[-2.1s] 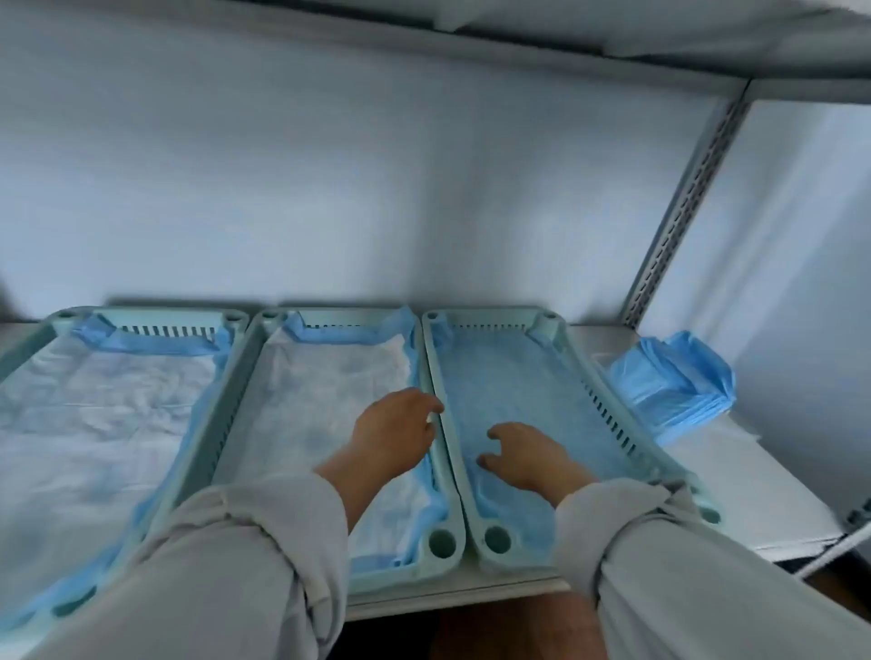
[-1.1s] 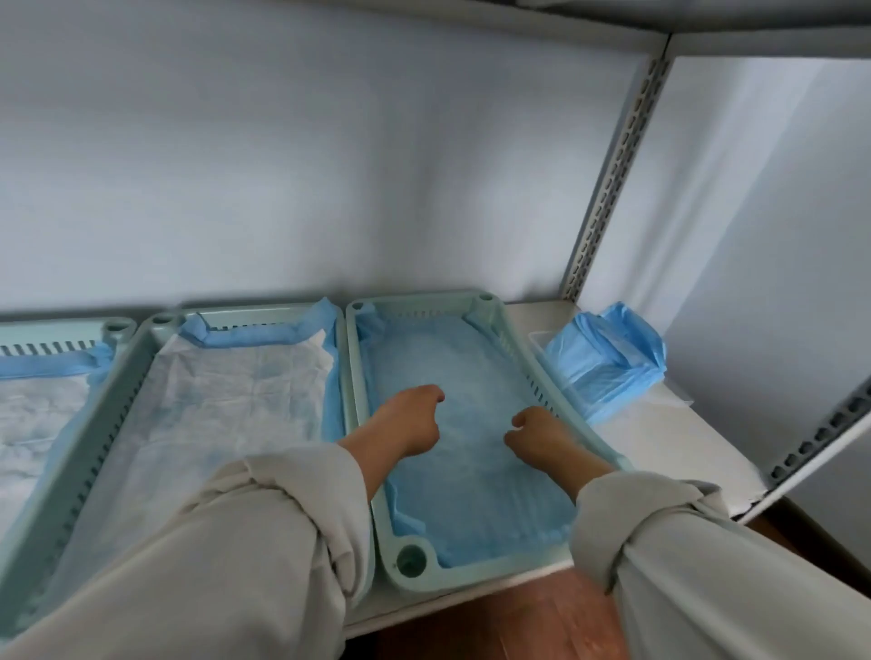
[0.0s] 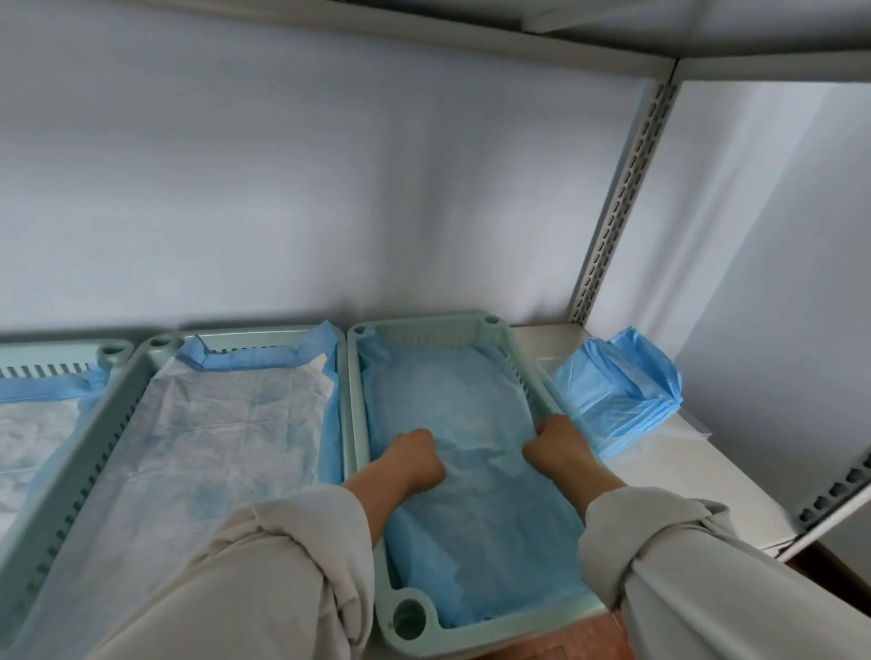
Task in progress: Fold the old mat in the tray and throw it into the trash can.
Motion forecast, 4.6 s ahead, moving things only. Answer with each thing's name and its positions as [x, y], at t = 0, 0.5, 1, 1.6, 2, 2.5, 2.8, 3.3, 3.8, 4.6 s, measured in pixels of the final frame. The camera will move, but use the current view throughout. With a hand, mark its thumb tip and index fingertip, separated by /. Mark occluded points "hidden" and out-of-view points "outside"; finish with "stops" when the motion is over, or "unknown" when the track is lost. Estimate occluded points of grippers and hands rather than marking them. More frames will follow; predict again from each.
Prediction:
light blue mat: [474, 463] [472, 455] [452, 450] [469, 486] [444, 475] [463, 462] [450, 468] [233, 348] [232, 519] [207, 553]
left hand: [435, 464]/[427, 439] [444, 474]/[433, 444] [407, 371]/[366, 362] [361, 374]/[345, 403] [316, 369]/[310, 399] [372, 370]/[344, 395] [344, 344]/[332, 353] [156, 339]/[141, 343] [157, 495]/[129, 520] [205, 535]/[118, 513]
right hand: [531, 445]/[535, 440] [499, 422]/[506, 424] [506, 380]/[509, 371] [537, 350]/[537, 360] [531, 344]/[558, 370] [589, 378]/[595, 374] [536, 377]/[540, 376] [409, 353]/[406, 323] [393, 479]/[424, 475] [331, 565]/[339, 571]

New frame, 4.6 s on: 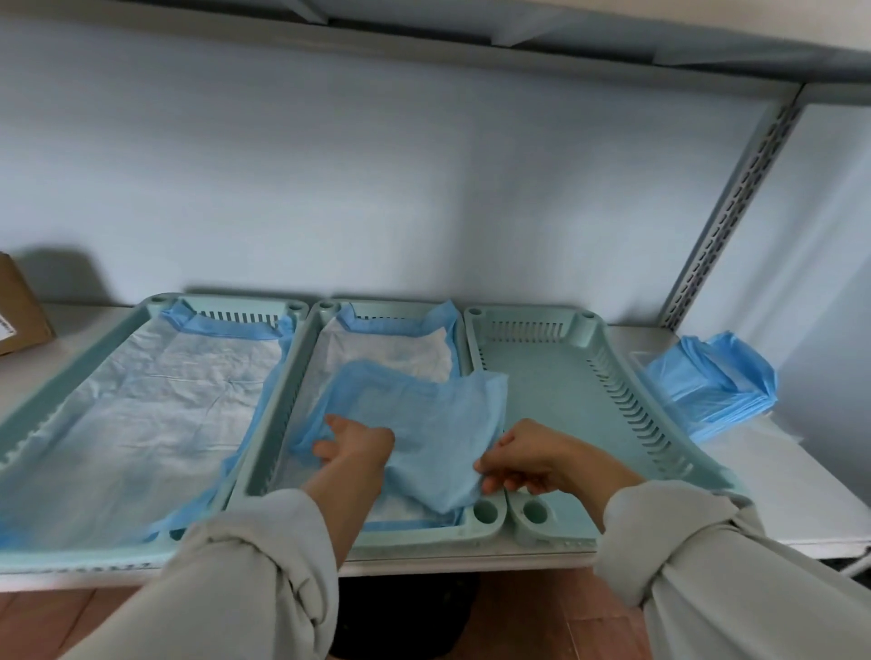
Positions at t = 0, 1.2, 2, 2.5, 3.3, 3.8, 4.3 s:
light blue mat: [422, 429] [395, 412] [438, 364] [454, 307] [468, 412] [444, 351] [440, 373]
left hand: [384, 437]/[325, 414] [491, 380]/[498, 382] [369, 369]/[377, 366] [391, 281]/[417, 254] [386, 426]/[404, 430] [365, 395]/[391, 326] [345, 386]/[355, 350]
right hand: [478, 467]/[485, 471] [499, 367]/[492, 390] [522, 312]/[518, 314] [537, 269]/[526, 267] [554, 422]/[549, 419] [515, 310]/[503, 307] [502, 343]/[520, 295]

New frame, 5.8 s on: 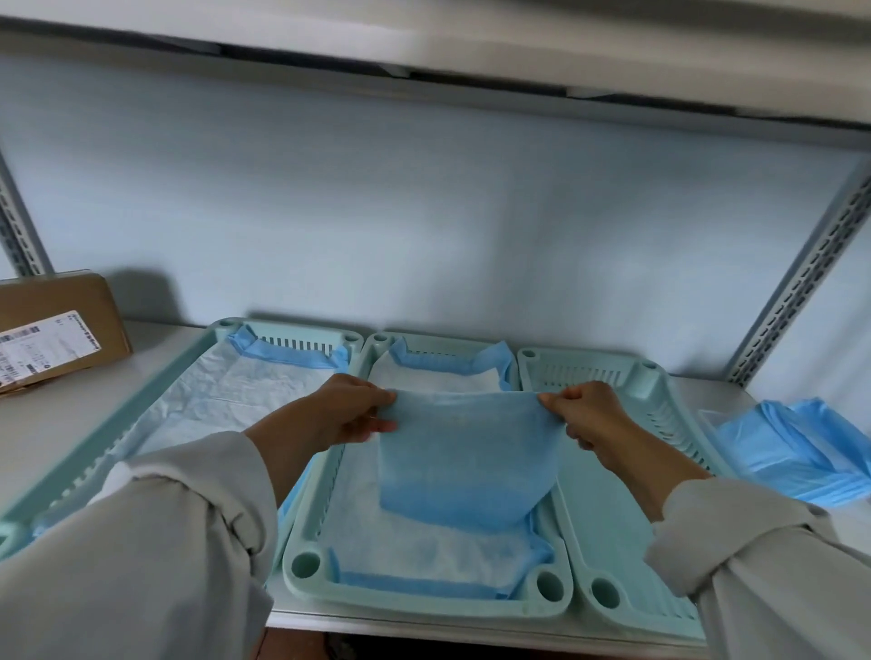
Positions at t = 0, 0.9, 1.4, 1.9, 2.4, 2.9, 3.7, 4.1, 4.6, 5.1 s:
light blue mat: [470, 456] [443, 489] [447, 439] [453, 479] [445, 475] [432, 429] [443, 479] [444, 499] [441, 500] [447, 523]
left hand: [400, 395]/[390, 402] [366, 496]/[363, 465] [364, 434]/[385, 399] [429, 520]/[442, 486] [453, 534]/[460, 493] [418, 449]/[425, 455] [401, 494]/[395, 500] [398, 479]/[384, 452] [421, 506]/[430, 467] [427, 562]/[433, 563]
right hand: [541, 393]/[553, 411] [510, 506]/[519, 510] [515, 430]/[523, 426] [500, 482]/[508, 467] [497, 498]/[484, 489] [462, 458]/[491, 405] [471, 496]/[484, 501] [489, 499]/[498, 472] [452, 509]/[451, 472] [446, 568]/[463, 590]

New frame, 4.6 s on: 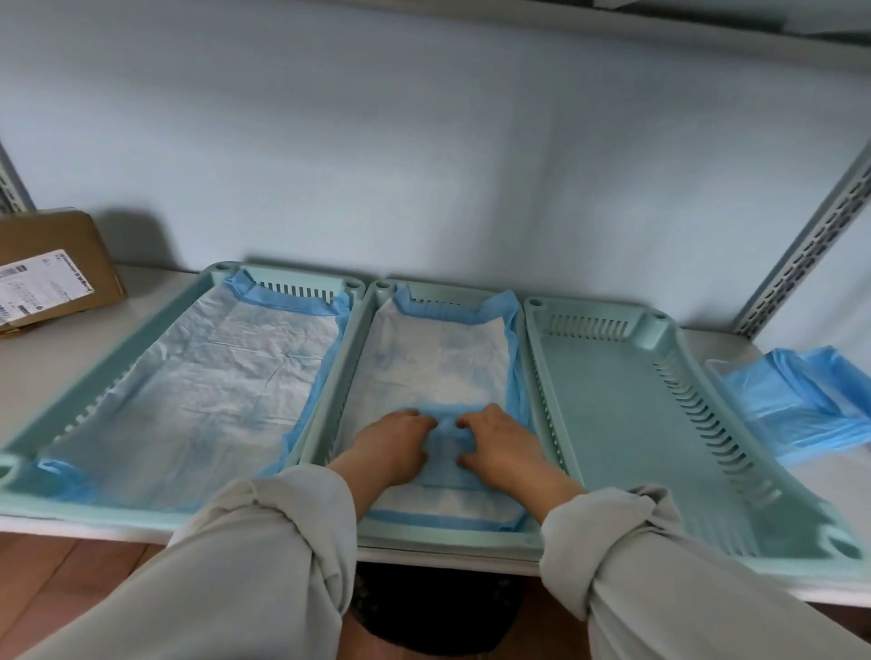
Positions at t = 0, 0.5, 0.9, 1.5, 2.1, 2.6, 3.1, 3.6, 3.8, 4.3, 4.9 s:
light blue mat: [446, 442] [454, 462] [454, 462] [454, 462] [454, 462] [454, 462] [454, 462] [456, 437] [480, 405] [472, 578] outside
trash can with black liner: [438, 606] [438, 606] [438, 606] [428, 592] [447, 653] outside stops
left hand: [427, 447]/[436, 411] [435, 497]/[440, 499] [456, 600]/[461, 601] [391, 631]/[400, 627] outside outside [390, 455]/[400, 446] [446, 424]/[435, 432] [471, 365]/[472, 392] [438, 573]/[444, 549] [404, 641]/[402, 643]
right hand: [458, 450]/[457, 416] [454, 502]/[471, 523] outside/[441, 632] [466, 621]/[452, 612] outside outside [477, 478]/[464, 456] [442, 479]/[459, 418] [485, 417]/[481, 415] [484, 550]/[475, 515] outside/[462, 649]

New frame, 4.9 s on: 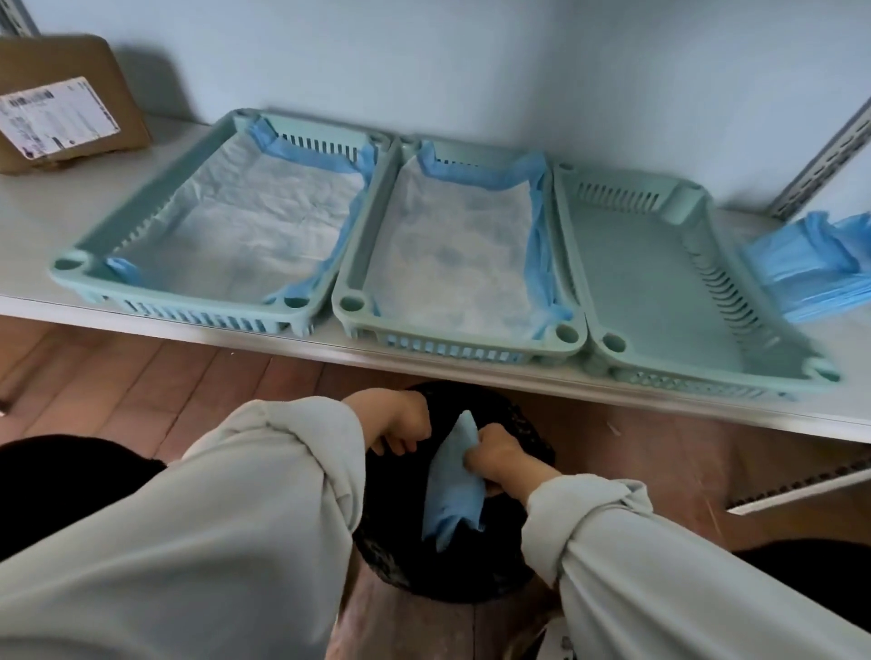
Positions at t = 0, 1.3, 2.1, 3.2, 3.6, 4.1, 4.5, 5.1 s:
white mat with blue border: [460, 252] [460, 252] [464, 265] [450, 260] [442, 264] [420, 263] [418, 263] [446, 244]
left hand: [425, 426]/[422, 435] [438, 312]/[429, 316] [412, 244]/[395, 235] [418, 199]/[394, 176] [410, 202]/[396, 196] [401, 167]/[413, 149] [379, 126]/[406, 122] [375, 157]/[372, 151]
right hand: [464, 458]/[470, 449] [491, 315]/[489, 324] [514, 264]/[520, 268] [518, 247]/[526, 225] [450, 251]/[460, 214] [424, 234]/[428, 218] [496, 266]/[497, 276] [558, 215]/[552, 217]

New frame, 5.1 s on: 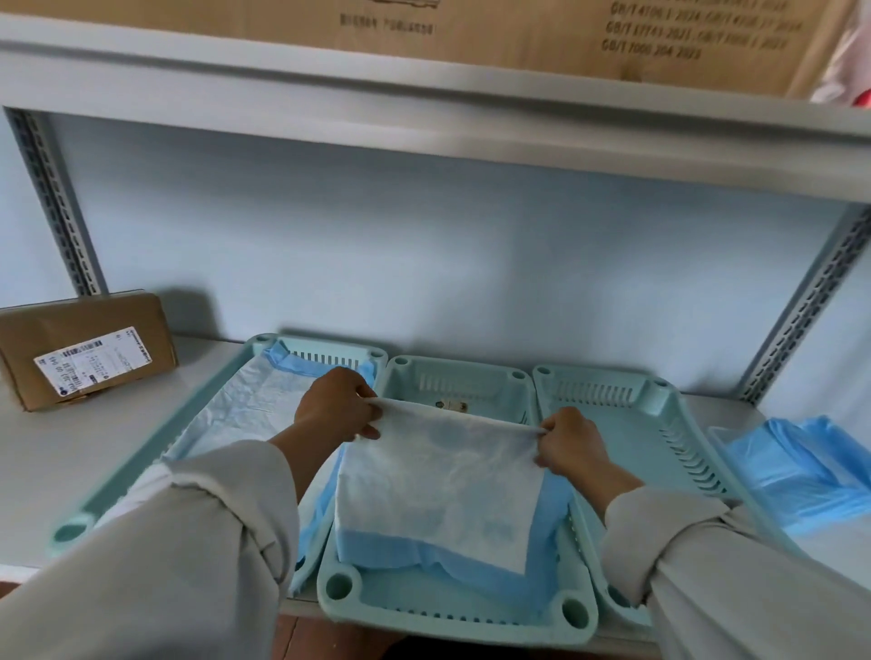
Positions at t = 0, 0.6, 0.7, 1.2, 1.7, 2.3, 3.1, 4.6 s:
white mat with blue border: [442, 490] [510, 493] [511, 494] [512, 493] [518, 485] [486, 492] [461, 515] [464, 485]
left hand: [376, 408]/[374, 406] [419, 514]/[421, 502] [425, 514]/[418, 505] [442, 495]/[461, 455] [506, 537]/[504, 480] [451, 515]/[455, 495] [420, 526]/[412, 515] [433, 474]/[426, 470]
right hand: [545, 443]/[539, 444] [596, 509]/[596, 523] [601, 500]/[609, 495] [563, 490]/[564, 445] [585, 490]/[616, 505] [522, 470]/[529, 471] [505, 536]/[505, 543] [505, 489]/[503, 495]

